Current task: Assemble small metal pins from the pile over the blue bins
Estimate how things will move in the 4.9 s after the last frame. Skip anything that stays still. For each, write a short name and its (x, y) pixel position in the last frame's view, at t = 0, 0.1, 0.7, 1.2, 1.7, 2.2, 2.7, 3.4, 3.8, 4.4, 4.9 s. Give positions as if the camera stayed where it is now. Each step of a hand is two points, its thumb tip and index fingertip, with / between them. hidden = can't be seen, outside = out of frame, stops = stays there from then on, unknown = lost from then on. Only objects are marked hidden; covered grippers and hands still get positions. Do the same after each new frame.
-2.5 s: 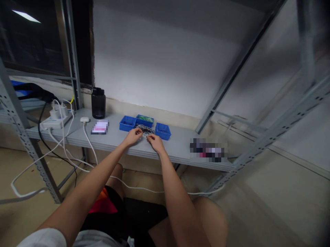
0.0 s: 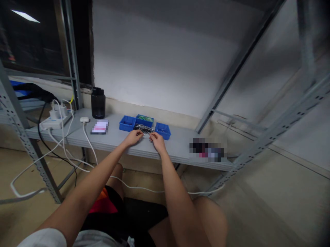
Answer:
right hand: (150, 134)/(149, 135) (150, 135)/(149, 135) (150, 134)/(149, 135) (150, 134)/(149, 135) (150, 134)/(149, 135) (144, 139)/(144, 140) (149, 134)/(148, 135) (149, 134)/(149, 135) (149, 135)/(148, 136) (146, 138)/(144, 139) (147, 136)/(145, 137)

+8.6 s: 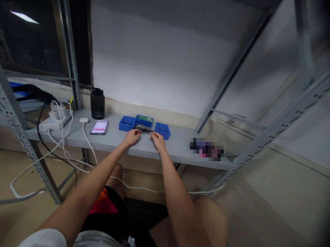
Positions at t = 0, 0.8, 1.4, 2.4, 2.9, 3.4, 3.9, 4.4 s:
left hand: (139, 134)/(141, 134) (139, 137)/(141, 136) (137, 134)/(139, 136) (141, 137)/(144, 137) (143, 135)/(144, 137) stops
right hand: (151, 133)/(150, 134) (151, 134)/(150, 135) (151, 134)/(149, 135) (147, 137)/(146, 137) (150, 134)/(148, 135) (146, 138)/(143, 138) (148, 135)/(146, 135) (148, 135)/(147, 136)

